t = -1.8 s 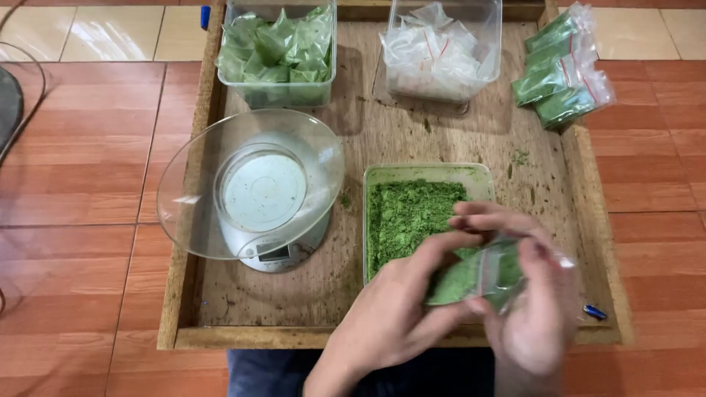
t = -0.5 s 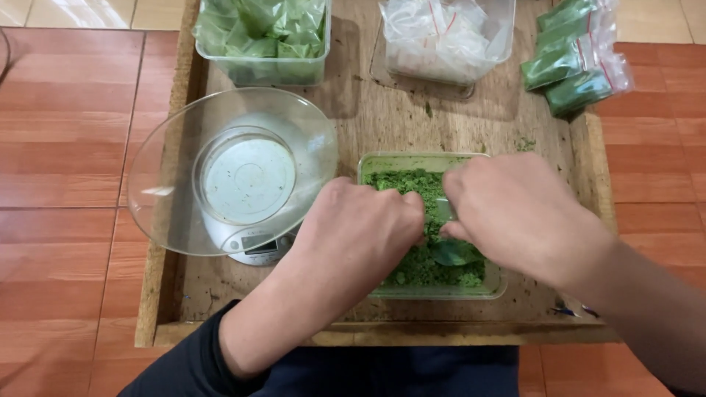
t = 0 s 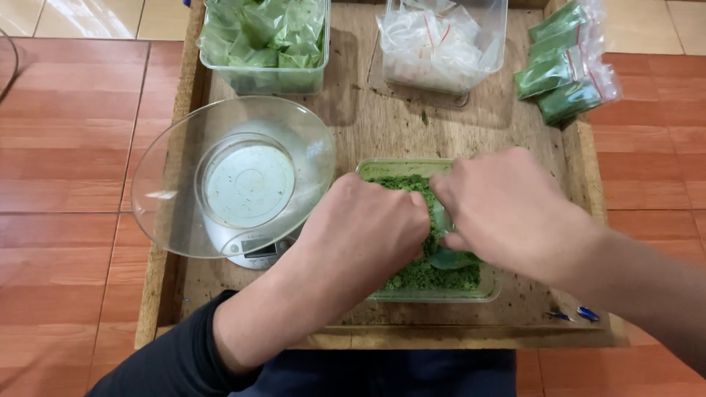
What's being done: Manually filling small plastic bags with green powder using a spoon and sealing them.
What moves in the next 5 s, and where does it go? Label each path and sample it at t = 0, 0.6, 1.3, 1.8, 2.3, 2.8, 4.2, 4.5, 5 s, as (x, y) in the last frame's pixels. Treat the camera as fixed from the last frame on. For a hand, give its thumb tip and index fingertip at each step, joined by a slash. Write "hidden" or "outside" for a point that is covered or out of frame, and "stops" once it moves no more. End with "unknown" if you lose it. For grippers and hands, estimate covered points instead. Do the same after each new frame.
small clear zip bag with red seal: (440, 218) (442, 218) (447, 208) (466, 204) (465, 206) (453, 214) (463, 205) (467, 212) (462, 224)
small clear zip bag with red seal: hidden hidden hidden hidden (406, 215) (450, 8) hidden hidden hidden
left hand: (392, 217)/(390, 243) (398, 225)/(397, 239) (403, 262)/(384, 230) (390, 211)/(381, 233) (429, 242)/(375, 214) outside/(428, 5) (433, 222)/(435, 170) (444, 229)/(439, 187) (453, 234)/(447, 184)
right hand: (444, 248)/(467, 201) (441, 247)/(465, 191) (449, 242)/(457, 168) (459, 241)/(468, 179) (457, 241)/(463, 181) (448, 247)/(449, 195) (463, 213)/(456, 190) (454, 246)/(449, 190) (451, 235)/(460, 221)

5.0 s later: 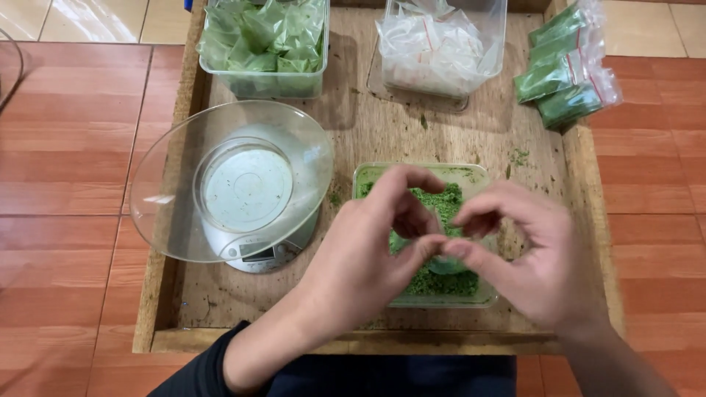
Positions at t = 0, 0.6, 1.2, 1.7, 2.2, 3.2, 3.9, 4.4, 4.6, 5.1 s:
small clear zip bag with red seal: (455, 235) (446, 229) (436, 217) (462, 243) (454, 239) (429, 250) (437, 245) (437, 230) (433, 234) (439, 230)
left hand: (446, 246)/(440, 196) (438, 255)/(454, 197) (427, 246)/(447, 192) (432, 242)/(438, 188) (445, 249)/(426, 239) (405, 244)/(401, 187) (409, 242)/(403, 184) (404, 237)/(397, 194) (400, 232)/(393, 192) (401, 226)/(392, 191)
right hand: (444, 246)/(454, 231) (444, 238)/(446, 239) (442, 273)/(449, 184) (425, 279)/(438, 223) (431, 245)/(436, 212) (441, 274)/(452, 235) (452, 281)/(428, 221) (441, 227)/(427, 211) (430, 230)/(434, 226) (434, 229)/(424, 223)

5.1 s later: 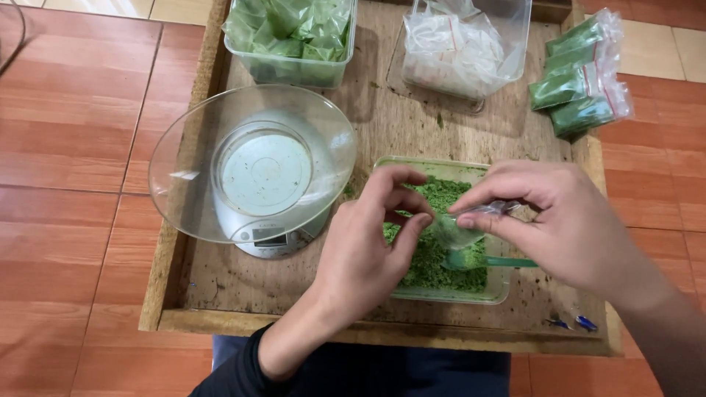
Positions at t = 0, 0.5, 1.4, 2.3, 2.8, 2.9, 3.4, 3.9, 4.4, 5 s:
small clear zip bag with red seal: (466, 224) (458, 221) (486, 204) (504, 233) (499, 233) (506, 249) (456, 243) (470, 291) (466, 273) (452, 314)
left hand: (428, 218)/(423, 183) (472, 273)/(450, 168) (451, 229)/(431, 160) (501, 245)/(488, 225) (487, 246)/(477, 240) (481, 255)/(466, 248) (456, 240)/(447, 233) (475, 287)/(461, 282) (465, 292)/(445, 274) (460, 307)/(442, 278)
right hand: (460, 223)/(449, 216) (453, 219)/(453, 206) (486, 208)/(486, 187) (464, 226)/(474, 212) (454, 251)/(464, 196) (494, 281)/(455, 203) (458, 262)/(419, 234) (451, 288)/(427, 278) (443, 316)/(432, 265) (468, 282)/(456, 255)

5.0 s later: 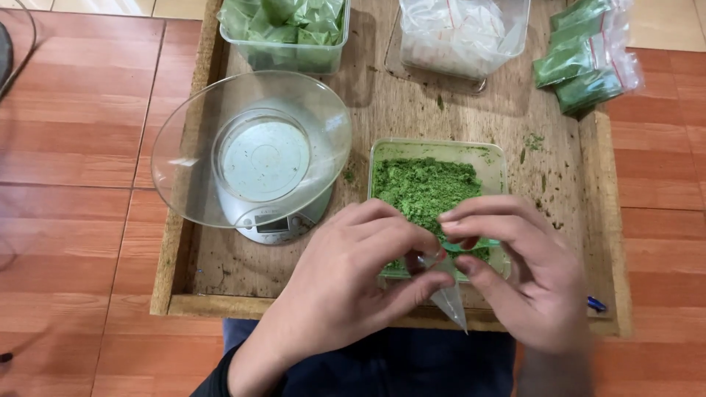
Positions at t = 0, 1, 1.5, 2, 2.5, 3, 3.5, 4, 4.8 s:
small clear zip bag with red seal: (446, 287) (414, 247) (417, 246) (427, 260) (424, 260) (423, 294) (376, 259) (338, 250) (385, 264)
green plastic spoon: (480, 243) (480, 243) (480, 243) (480, 243) (480, 243) (480, 243) (480, 243) (463, 204) (477, 192)
left hand: (452, 279)/(434, 252) (408, 262)/(400, 232) (407, 254)/(394, 253) (393, 265)/(390, 259) (378, 298)/(363, 274) (446, 322)/(436, 276) (361, 273)/(396, 248) (306, 242)/(374, 250) (368, 274)/(411, 259)
right hand: (462, 256)/(450, 229) (433, 255)/(442, 225) (449, 255)/(452, 248) (461, 259)/(468, 255) (458, 272)/(466, 266) (438, 316)/(451, 310) (568, 249)/(566, 221) (505, 251)/(494, 239) (503, 227)/(494, 225)

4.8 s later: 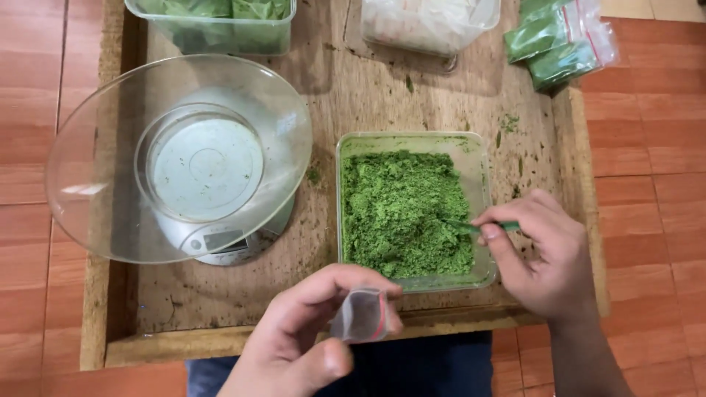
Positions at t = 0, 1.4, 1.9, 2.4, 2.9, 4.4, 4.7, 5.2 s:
small clear zip bag with red seal: (362, 316) (412, 246) (429, 242) (437, 232) (417, 213) (416, 241) (443, 243) (424, 234)
green plastic spoon: (477, 226) (513, 211) (516, 217) (570, 214) (460, 248) (533, 224) (552, 257) (566, 225)
left hand: (341, 354)/(392, 294) (436, 259)/(416, 214) (460, 258)/(437, 209) (464, 245)/(441, 201) (447, 225)/(424, 184) (443, 256)/(418, 210) (475, 260)/(448, 214) (454, 254)/(432, 208)
right hand: (486, 227)/(476, 225) (536, 189)/(521, 190) (524, 197)/(507, 194) (603, 187)/(576, 194) (450, 245)/(446, 243) (562, 210)/(551, 202) (536, 239)/(535, 233) (586, 220)/(582, 210)

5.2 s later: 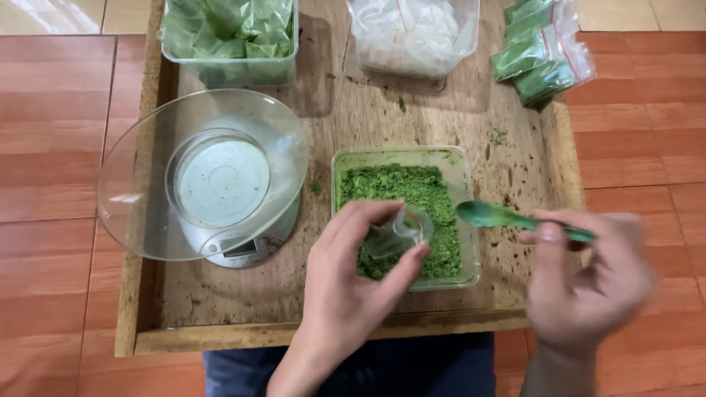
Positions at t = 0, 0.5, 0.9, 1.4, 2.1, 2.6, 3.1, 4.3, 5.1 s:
small clear zip bag with red seal: (397, 232) (393, 229) (388, 231) (395, 239) (390, 244) (386, 237) (397, 241) (369, 228) (404, 244)
green plastic spoon: (516, 221) (460, 211) (474, 216) (461, 231) (476, 213) (458, 220) (489, 211) (443, 245) (497, 216)
left hand: (423, 248)/(404, 209) (418, 243)/(398, 206) (414, 247)/(391, 205) (418, 252)/(400, 212) (411, 255)/(393, 216) (408, 253)/(390, 214) (418, 254)/(396, 213) (391, 239)/(370, 207) (423, 259)/(400, 221)
right hand: (549, 220)/(545, 211) (472, 209)/(465, 206) (492, 207)/(481, 203) (450, 230)/(438, 226) (498, 199)/(484, 200) (478, 209)/(465, 207) (521, 202)/(508, 199) (447, 239)/(439, 236) (530, 201)/(518, 196)

